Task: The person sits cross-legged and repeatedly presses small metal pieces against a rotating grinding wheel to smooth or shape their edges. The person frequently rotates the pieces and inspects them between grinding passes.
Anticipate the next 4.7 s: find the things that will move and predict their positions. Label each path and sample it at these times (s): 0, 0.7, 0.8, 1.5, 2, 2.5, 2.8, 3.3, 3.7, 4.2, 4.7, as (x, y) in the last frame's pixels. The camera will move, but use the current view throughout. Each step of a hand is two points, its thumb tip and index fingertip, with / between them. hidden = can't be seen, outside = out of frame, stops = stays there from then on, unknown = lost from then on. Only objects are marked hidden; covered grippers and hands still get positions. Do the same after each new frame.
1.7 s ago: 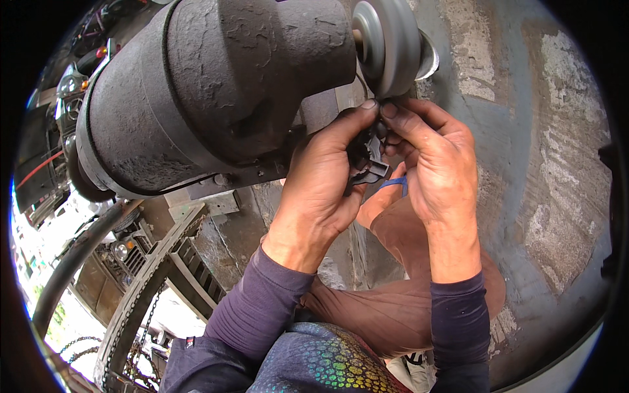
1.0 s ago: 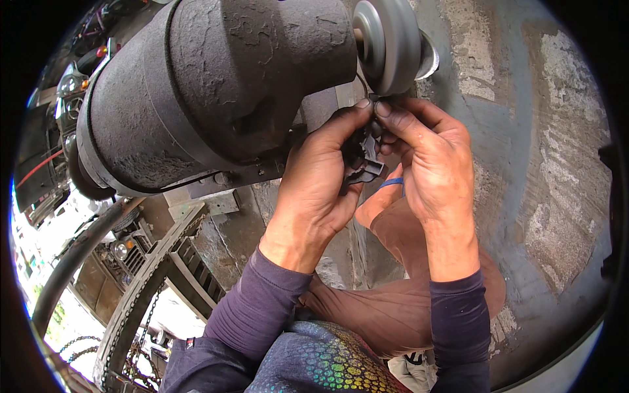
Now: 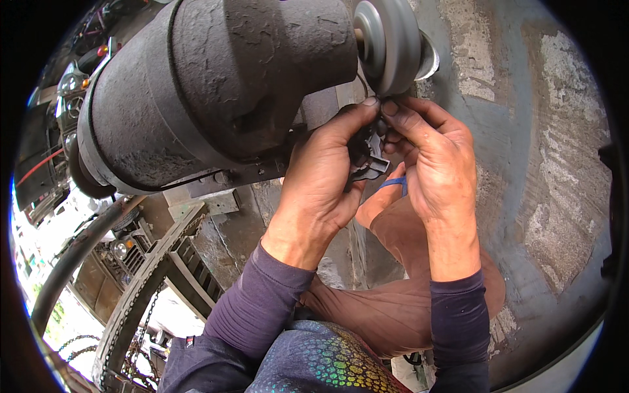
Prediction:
dark metal brush holder: (368, 155) (363, 159) (363, 159) (365, 155) (361, 154) (365, 153) (373, 162) (333, 211) (319, 235) (280, 262) (270, 266)
small metal piece: (380, 99) (372, 102) (373, 102) (377, 99) (370, 97) (375, 99) (386, 105) (363, 155) (343, 177) (309, 220) (277, 258)
left hand: (363, 100)/(377, 106) (354, 105)/(370, 107) (355, 108)/(371, 111) (361, 101)/(374, 106) (351, 104)/(368, 106) (358, 102)/(372, 105) (368, 108)/(385, 113) (348, 160)/(358, 161) (320, 179)/(347, 173) (296, 218)/(307, 205) (216, 208)/(278, 184)
right hand: (395, 105)/(384, 98) (386, 107)/(378, 102) (386, 110)/(377, 103) (391, 104)/(381, 98) (385, 105)/(375, 102) (390, 104)/(380, 99) (398, 113)/(390, 105) (365, 168)/(368, 149) (358, 197)/(366, 177) (330, 234)/(329, 230) (300, 263)/(299, 256)

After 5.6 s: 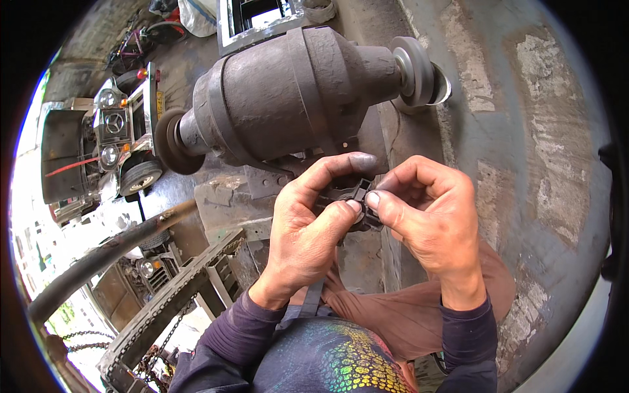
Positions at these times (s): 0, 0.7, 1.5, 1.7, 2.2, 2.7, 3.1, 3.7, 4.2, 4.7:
dark metal brush holder: (358, 201) (354, 198) (387, 188) (397, 179) (409, 161) (409, 158) stops
small metal piece: (361, 196) (360, 185) (401, 157) (409, 150) (413, 124) (412, 117) stops
left hand: (353, 205)/(366, 160) (348, 211)/(365, 158) (400, 161)/(394, 153) (406, 152)/(403, 150) (410, 125)/(410, 130) (406, 122)/(412, 122) (409, 120)/(414, 119) (408, 118)/(413, 117) (406, 118)/(412, 118) (404, 118)/(408, 118)
right hand: (369, 194)/(380, 191) (369, 188)/(375, 183) (416, 158)/(407, 164) (421, 152)/(414, 153) (419, 132)/(416, 133) (419, 124)/(415, 128) unknown

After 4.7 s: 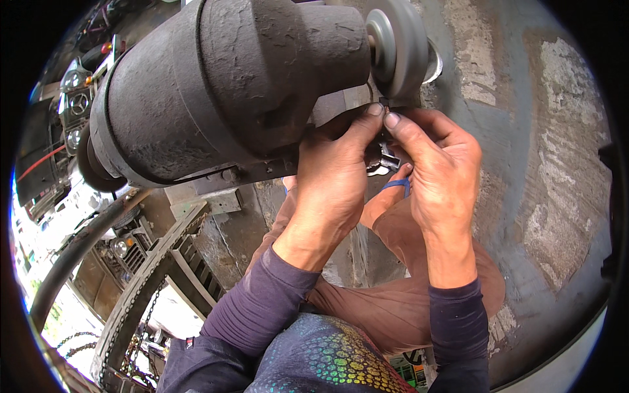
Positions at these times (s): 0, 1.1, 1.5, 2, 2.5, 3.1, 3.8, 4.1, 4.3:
dark metal brush holder: (380, 157) (383, 157) (379, 157) (380, 161) (380, 165) (244, 319) hidden hidden hidden
small metal piece: (384, 103) (388, 104) (383, 103) (386, 107) (389, 111) (256, 284) hidden hidden hidden

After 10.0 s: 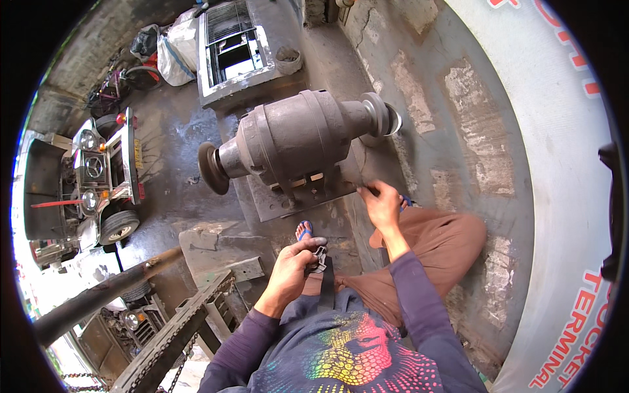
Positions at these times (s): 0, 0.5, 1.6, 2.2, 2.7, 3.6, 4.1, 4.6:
dark metal brush holder: (317, 259) (316, 260) (346, 249) (353, 253) (354, 257) (357, 256) (357, 256) (341, 250)
small metal piece: hidden hidden (353, 240) (360, 246) (363, 250) (366, 248) (368, 249) (368, 224)
left hand: (314, 258)/(326, 243) (315, 258)/(319, 240) (342, 246)/(348, 227) (350, 253)/(358, 233) (357, 257)/(360, 240) (362, 254)/(361, 238) (351, 252)/(362, 237) (334, 244)/(343, 235)
right hand: (360, 190)/(363, 189) (351, 184)/(352, 179) (360, 243)/(359, 239) (366, 247)/(376, 232) (367, 253)/(378, 241) (371, 253)/(380, 242) (374, 253)/(382, 241) (366, 226)/(374, 219)

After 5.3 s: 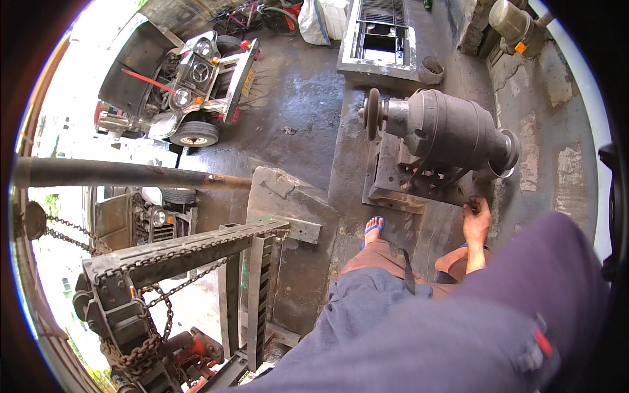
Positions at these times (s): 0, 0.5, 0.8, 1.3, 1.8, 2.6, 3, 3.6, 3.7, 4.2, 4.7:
dark metal brush holder: (468, 247) (501, 251) (460, 194) (475, 209) (470, 242) (477, 233) (490, 226) (486, 213) (480, 217) hidden hidden
small metal piece: hidden hidden hidden (480, 230) (490, 234) (499, 234) (507, 225) (500, 219) (500, 215) (499, 217) (490, 208)
left hand: (543, 368)/(540, 362) (507, 235)/(516, 243) (455, 186)/(469, 188) (470, 193)/(486, 192) (487, 229)/(484, 231) (495, 237)/(491, 230) (499, 219)/(501, 212) (482, 213)/(492, 201) (484, 216)/(491, 208) (490, 357)/(494, 348) (578, 234)/(576, 228)
right hand: (464, 206)/(469, 200) (477, 225)/(480, 219) (480, 234)/(485, 228) (479, 238)/(486, 233) (493, 245)/(503, 234) (504, 244)/(512, 237) (508, 234)/(512, 231) (502, 224)/(506, 224) (502, 222)/(505, 224) (498, 223)/(502, 226) (497, 215)/(500, 218)

